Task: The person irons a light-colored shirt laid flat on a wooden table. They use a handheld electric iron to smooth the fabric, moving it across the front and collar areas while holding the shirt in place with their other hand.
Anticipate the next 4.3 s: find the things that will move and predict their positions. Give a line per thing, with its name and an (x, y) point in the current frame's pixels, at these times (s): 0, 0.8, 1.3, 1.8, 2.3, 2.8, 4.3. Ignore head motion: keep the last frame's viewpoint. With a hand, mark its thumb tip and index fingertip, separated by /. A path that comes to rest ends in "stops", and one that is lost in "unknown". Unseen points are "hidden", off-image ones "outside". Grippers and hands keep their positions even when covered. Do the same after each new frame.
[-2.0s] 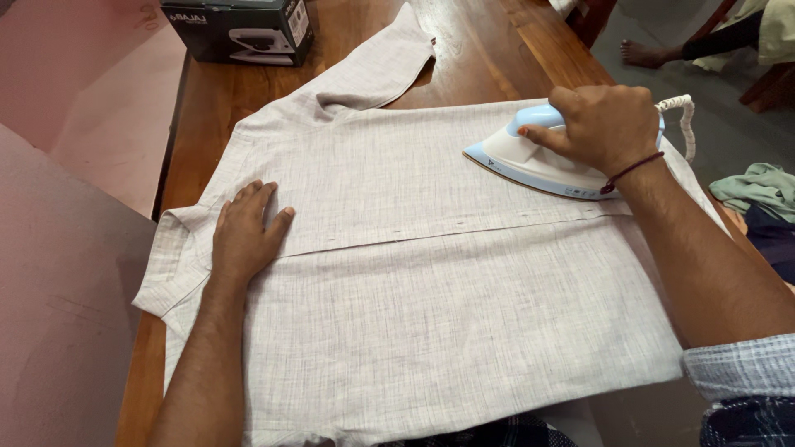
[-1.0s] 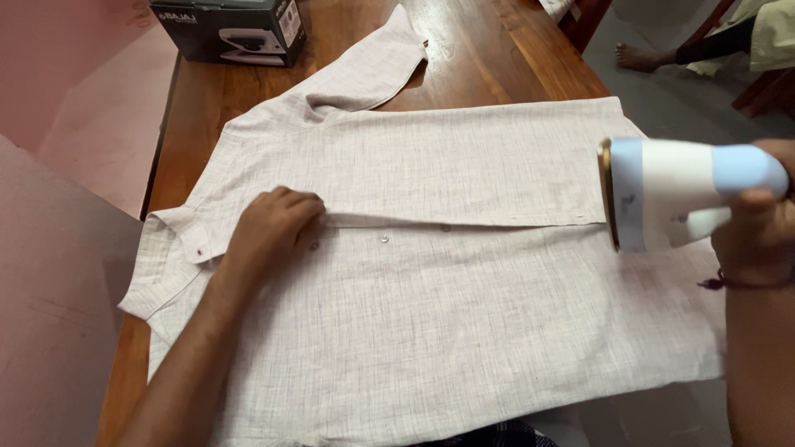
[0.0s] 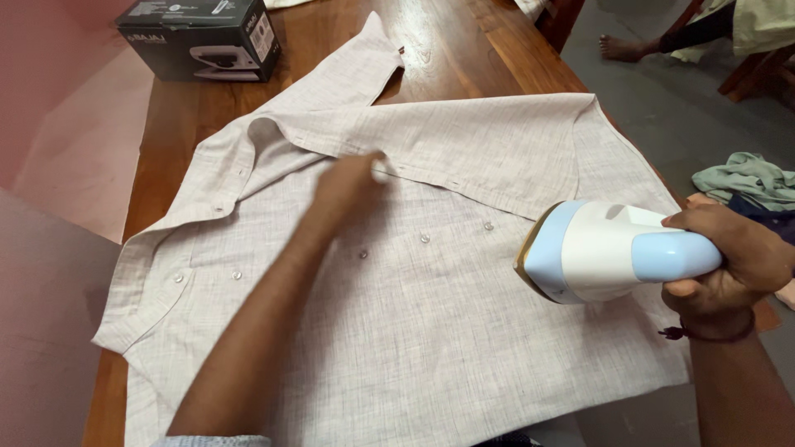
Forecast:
white and blue electric iron: (602, 252) (595, 249) (691, 169) (650, 133) (555, 178) (558, 181) (633, 146)
light-colored button-up shirt: (397, 261) (400, 259) (399, 256) (401, 261) (400, 268) (395, 273) (399, 283)
left hand: (381, 184)/(382, 164) (482, 152)/(476, 137) (480, 255)/(476, 209) outside/(529, 442) (407, 365)/(410, 328) (356, 445)/(356, 440) (352, 213)/(335, 171)
right hand: (663, 290)/(670, 227) (656, 282)/(668, 229) (726, 201)/(722, 175) (749, 135)/(702, 162) (627, 168)/(598, 173) (625, 177)/(596, 175) (725, 148)/(668, 123)

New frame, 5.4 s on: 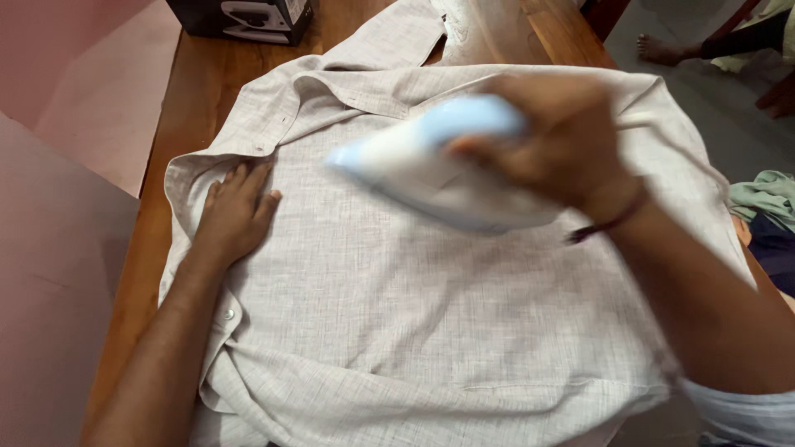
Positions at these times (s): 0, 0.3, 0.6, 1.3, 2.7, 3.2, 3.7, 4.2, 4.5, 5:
white and blue electric iron: (441, 168) (342, 229) (341, 227) (361, 244) (421, 205) (418, 201) (462, 172) (513, 156) (537, 151) (595, 144)
left hand: (277, 194)/(265, 164) (251, 185)/(254, 166) (258, 183)/(261, 165) (270, 188)/(259, 165) (316, 174)/(308, 140) (292, 211)/(282, 181) (271, 213)/(263, 183) stops
right hand: (472, 157)/(494, 118) (296, 227)/(347, 188) (291, 228)/(339, 192) (315, 246)/(360, 211) (378, 180)/(431, 172) (377, 178)/(432, 171) (423, 145)/(471, 131) (475, 121)/(520, 106) (500, 117)/(548, 107) (567, 103)/(618, 95)

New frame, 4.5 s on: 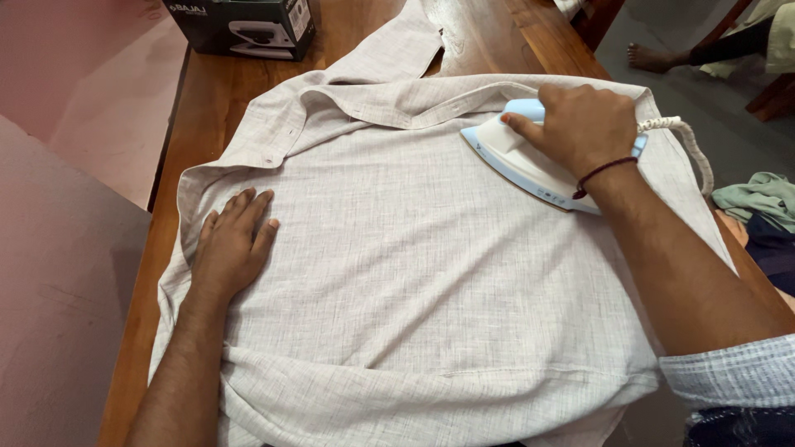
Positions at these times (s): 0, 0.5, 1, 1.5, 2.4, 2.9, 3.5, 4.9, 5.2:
white and blue electric iron: (540, 158) (597, 150) (637, 144) (662, 136) (466, 172) (349, 215) (391, 247) (496, 316) (478, 286)
left hand: (274, 221)/(266, 193) (272, 223)/(265, 194) (271, 223)/(262, 193) (269, 222)/(264, 193) (262, 222)/(259, 192) (261, 219)/(262, 191) stops
right hand: (504, 124)/(551, 115) (569, 110)/(619, 103) (618, 96)/(675, 102) (647, 84)/(701, 83) (447, 172)/(482, 132) (317, 225)/(351, 178) (358, 256)/(396, 212) (490, 364)/(503, 298) (460, 293)/(500, 254)

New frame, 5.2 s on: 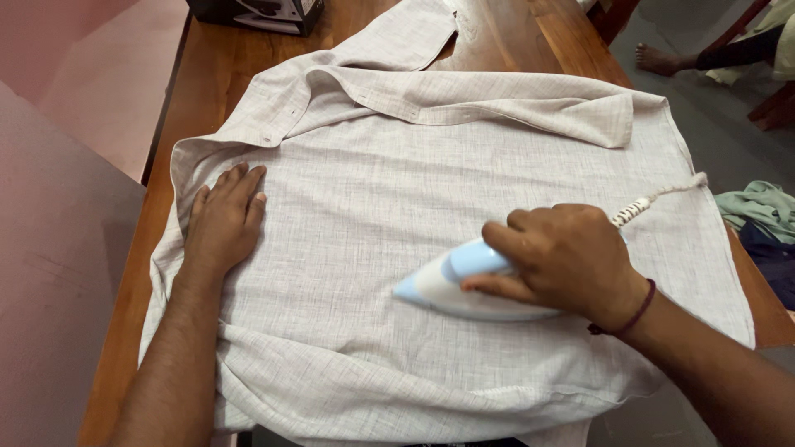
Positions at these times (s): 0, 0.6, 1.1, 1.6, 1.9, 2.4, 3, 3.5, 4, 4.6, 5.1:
white and blue electric iron: (484, 282) (540, 216) (450, 198) (320, 228) (323, 249) (342, 318) (371, 280) (400, 229) (419, 289) (435, 277) (464, 220)
left hand: (261, 196)/(258, 168) (261, 197)/(259, 169) (249, 183)/(250, 159) (208, 164)/(236, 155) (238, 172)/(248, 162) (267, 201)/(261, 176) stops
right hand: (467, 287)/(508, 250) (499, 180)/(556, 181) (413, 178)/(472, 158) (263, 213)/(317, 187) (265, 244)/(319, 214) (293, 347)/(350, 297) (325, 280)/(377, 249) (360, 213)/(414, 194) (402, 305)/(434, 256) (412, 281)/(459, 247) (418, 190)/(477, 184)

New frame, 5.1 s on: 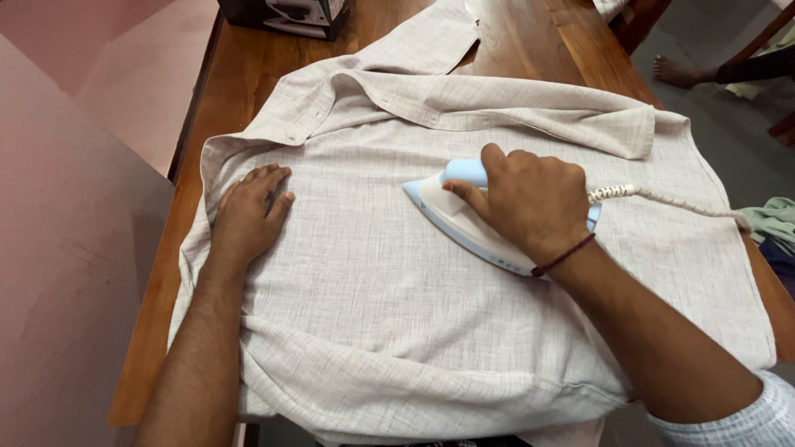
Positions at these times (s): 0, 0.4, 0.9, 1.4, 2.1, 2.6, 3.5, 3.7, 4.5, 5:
white and blue electric iron: (488, 221) (489, 229) (501, 249) (556, 194) (569, 203) (578, 222) (595, 245) (592, 242) (590, 250) (597, 258)
left hand: (291, 194)/(286, 171) (288, 194)/(284, 171) (288, 194)/(284, 172) (290, 195)/(285, 172) (288, 195)/(285, 173) (288, 196)/(285, 172) (289, 195)/(286, 172) (313, 204)/(316, 171) (442, 205)/(436, 165) (442, 204)/(436, 164)
right hand: (443, 190)/(502, 186) (452, 215)/(501, 193) (476, 245)/(521, 217) (517, 155)/(575, 150) (541, 173)/(597, 164) (556, 203)/(604, 183) (583, 236)/(622, 207) (578, 226)/(624, 204) (577, 243)/(613, 214) (583, 255)/(628, 221)

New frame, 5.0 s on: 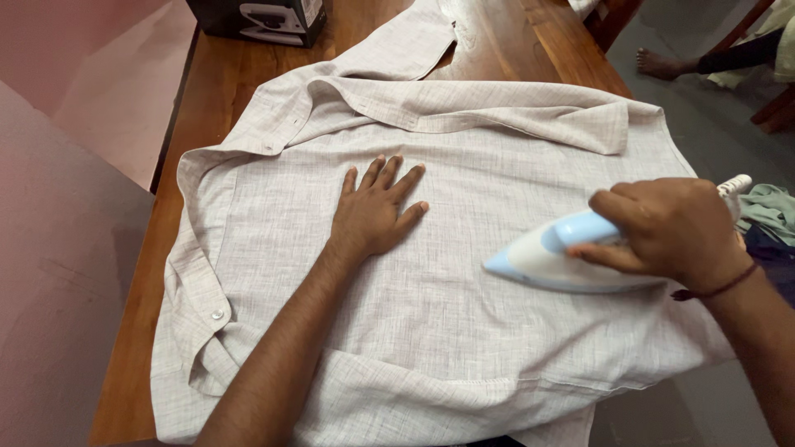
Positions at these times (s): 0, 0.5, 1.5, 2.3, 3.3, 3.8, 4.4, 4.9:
white and blue electric iron: (578, 255) (580, 234) (621, 220) (657, 205) (615, 196) (633, 183) (613, 153) (545, 147)
light-colored button-up shirt: (432, 257) (432, 257) (432, 257) (432, 257) (424, 244) (425, 247) (423, 241) (423, 241)
left hand: (425, 205)/(419, 166) (425, 205)/(418, 166) (424, 204)/(417, 164) (420, 199)/(413, 161) (395, 156)/(388, 123) (285, 175)/(269, 148) (273, 178)/(253, 154) (270, 180)/(253, 160)
right hand: (564, 251)/(608, 216) (559, 216)/(618, 201) (607, 201)/(659, 185) (643, 150)/(703, 153) (588, 155)/(652, 149) (607, 136)/(665, 128) (593, 117)/(638, 101) (520, 128)/(563, 96)

